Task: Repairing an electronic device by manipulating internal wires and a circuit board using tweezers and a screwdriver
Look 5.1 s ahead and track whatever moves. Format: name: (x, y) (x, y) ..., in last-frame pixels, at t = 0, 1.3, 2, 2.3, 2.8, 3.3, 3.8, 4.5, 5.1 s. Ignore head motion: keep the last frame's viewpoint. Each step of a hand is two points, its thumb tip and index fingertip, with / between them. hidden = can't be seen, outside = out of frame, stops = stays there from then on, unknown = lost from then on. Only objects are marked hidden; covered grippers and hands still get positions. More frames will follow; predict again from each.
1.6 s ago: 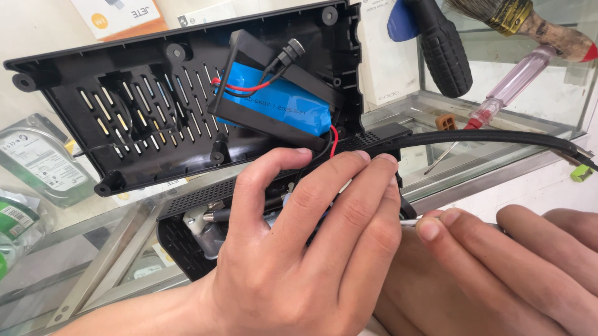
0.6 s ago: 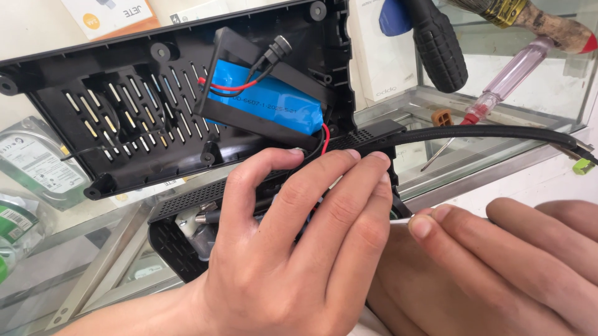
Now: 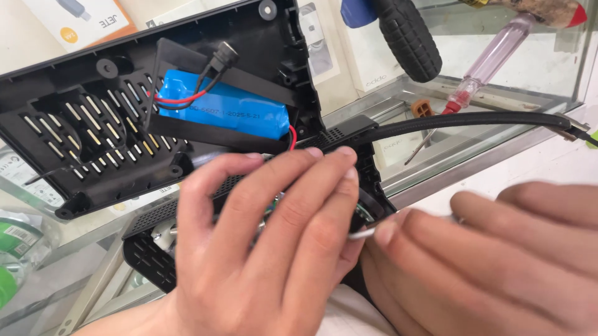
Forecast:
curved metal tweezers: (411, 224) (489, 207) (455, 221) (446, 229) (442, 230) (418, 179) (422, 187) (419, 219) (416, 203)
round green circuit board with black bracket and wires: (363, 210) (365, 210) (371, 219) (374, 223) (376, 217) (371, 225) (367, 218) (360, 229) (362, 222)
small white lump of glue: hidden (438, 215) (415, 227) (403, 234) (397, 236) (364, 169) (368, 188) (362, 239) (373, 201)
left hand: (360, 234)/(346, 181) (372, 242)/(342, 170) (389, 240)/(352, 173) (397, 244)/(360, 172) (411, 238)/(361, 171) (434, 268)/(367, 180) (375, 223)/(357, 178) (327, 233)/(345, 212) (346, 256)/(345, 209)
right hand: (396, 229)/(391, 224) (501, 198)/(495, 197) (464, 216)/(461, 200) (455, 222)/(453, 213) (450, 226)/(445, 218) (383, 248)/(378, 184) (391, 224)/(383, 206) (381, 251)/(367, 204) (393, 234)/(377, 195)

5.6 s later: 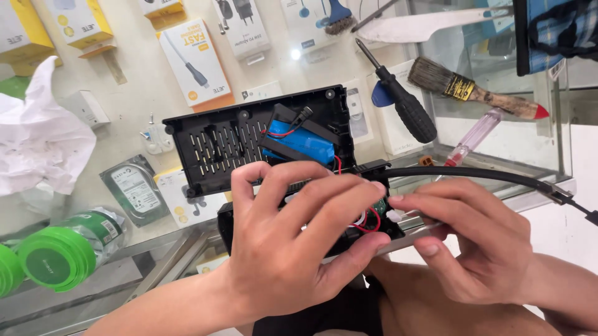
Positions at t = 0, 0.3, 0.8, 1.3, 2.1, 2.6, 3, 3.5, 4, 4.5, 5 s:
curved metal tweezers: (422, 220) (412, 226) (428, 211) (428, 206) (413, 201) (414, 206) (417, 217) (410, 213) (410, 211) (402, 219) (404, 229)
round green circuit board with black bracket and wires: (376, 209) (372, 201) (363, 208) (363, 208) (378, 208) (372, 254) (355, 234) (359, 239) (356, 242) (327, 240) (286, 232)
small white lump of glue: (395, 215) (381, 214) (324, 182) hidden hidden hidden hidden hidden hidden hidden hidden
left hand: (386, 228)/(376, 191) (367, 223)/(376, 222) (312, 182)/(333, 173) (116, 33)/(117, 50) (105, 80)/(112, 73) (349, 276)/(364, 233) (334, 216)/(343, 227) (347, 217)/(341, 224) (327, 244)/(341, 235) (330, 253)/(337, 246) (318, 248)/(331, 242)
right hand: (424, 239)/(404, 198) (414, 246)/(394, 210) (427, 219)/(403, 198) (399, 212)/(399, 192) (387, 210)/(395, 200) (389, 215)/(384, 205) (385, 229)/(374, 207) (389, 233)/(376, 220) (389, 236)/(374, 220) (387, 241)/(380, 231) (407, 226)/(406, 207)

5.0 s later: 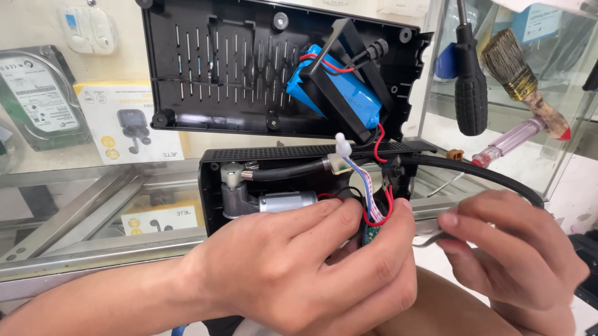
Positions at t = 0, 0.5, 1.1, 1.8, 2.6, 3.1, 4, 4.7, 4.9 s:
curved metal tweezers: (441, 236) (427, 225) (430, 226) (433, 229) (432, 221) (432, 225) (493, 167) (507, 161) (506, 162)
round green circuit board with black bracket and wires: (372, 236) (370, 232) (363, 233) (363, 234) (361, 237) (363, 237) (423, 248) stops
left hand: (397, 262)/(393, 248) (394, 251)/(390, 240) (384, 255)/(389, 237) (390, 258)/(385, 235) (388, 255)/(385, 236) (388, 257)/(384, 241) (402, 257)/(394, 248) stops
right hand: (446, 233)/(451, 211) (438, 221)/(441, 216) (438, 220)/(443, 218) (438, 223)/(451, 222) (440, 220)/(449, 215) (438, 224)/(452, 215) (503, 172)/(516, 165) (510, 154)/(505, 132) (511, 152)/(520, 117)

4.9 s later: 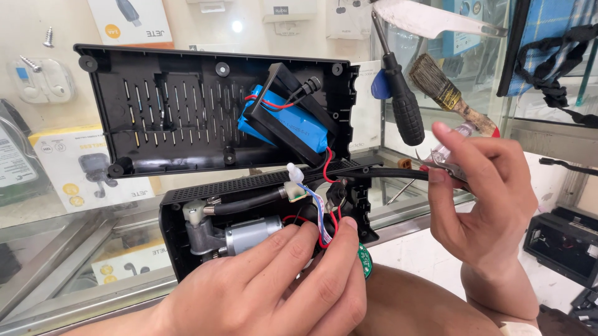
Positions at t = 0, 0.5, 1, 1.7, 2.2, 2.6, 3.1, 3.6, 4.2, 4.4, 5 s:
curved metal tweezers: (441, 169) (397, 244) (376, 238) (371, 235) (372, 236) (371, 233) (384, 236) (432, 181) (456, 185) (462, 188) (469, 191)
round green circuit board with black bracket and wires: (363, 261) (365, 258) (369, 259) (363, 256) (362, 257) (358, 256) (349, 253) (362, 252) stops
left hand: (346, 270)/(344, 263) (349, 265)/(348, 259) (350, 274)/(354, 254) (353, 276)/(347, 252) (353, 278)/(347, 247) (350, 276)/(347, 248) (350, 280)/(344, 247) (349, 277)/(347, 246) (349, 272)/(346, 246) (355, 281)/(346, 240) (351, 273)/(346, 244)
right hand: (445, 159)/(443, 130) (407, 227)/(408, 233) (402, 233)/(385, 228) (403, 242)/(381, 226) (396, 236)/(380, 227) (388, 227)/(383, 224) (393, 222)/(401, 223) (434, 175)/(443, 168) (470, 169)/(456, 165) (463, 181)/(473, 162) (451, 187)/(482, 174)

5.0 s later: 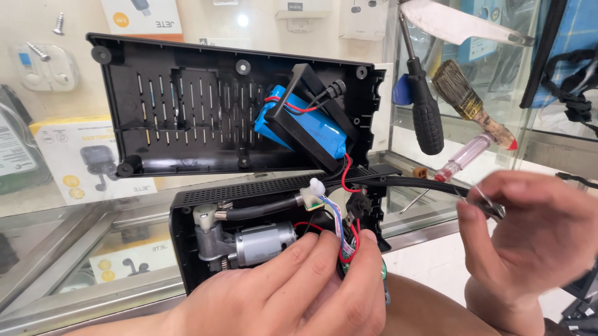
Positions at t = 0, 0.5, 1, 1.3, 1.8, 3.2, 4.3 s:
curved metal tweezers: (486, 204) (392, 245) (378, 241) (375, 238) (375, 237) (372, 232) hidden
round green circuit board with black bracket and wires: (380, 270) (367, 264) (341, 259) (337, 263) (335, 262) (333, 256) (340, 252)
left hand: (372, 290)/(364, 257) (363, 284)/(361, 252) (359, 285)/(354, 251) (355, 283)/(351, 248) (352, 287)/(350, 249) (347, 271)/(347, 246) (353, 283)/(358, 260)
right hand: (467, 199)/(501, 187) (410, 237)/(403, 240) (404, 236)/(381, 236) (400, 244)/(377, 234) (393, 225)/(377, 236) (402, 235)/(373, 228) (388, 247)/(371, 226)

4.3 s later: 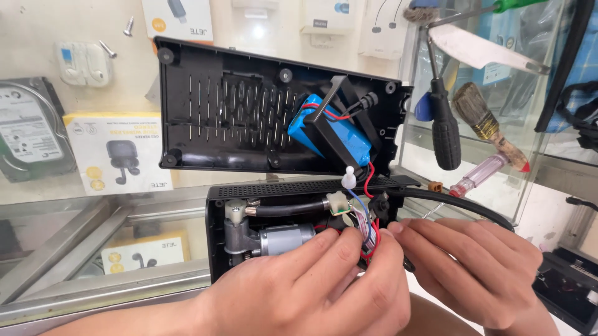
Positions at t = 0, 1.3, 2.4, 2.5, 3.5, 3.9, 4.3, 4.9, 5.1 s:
curved metal tweezers: hidden (410, 246) (429, 279) (433, 278) (449, 266) (422, 262) stops
round green circuit board with black bracket and wires: (376, 252) (408, 259) (411, 281) (414, 282) (418, 282) (413, 278) (411, 274) stops
left hand: (390, 281)/(392, 261) (400, 294)/(387, 282) (407, 300)/(397, 296) (409, 302)/(403, 294) (415, 309)/(383, 292) (410, 309)/(383, 283) (406, 306)/(381, 278) stops
right hand: (414, 254)/(397, 233) (439, 257)/(426, 243) (406, 261)/(396, 254) (409, 260)/(402, 254) (451, 259)/(459, 242) (436, 258)/(442, 257) (434, 252)/(439, 257) (438, 250)/(438, 256) (439, 255)/(439, 257)

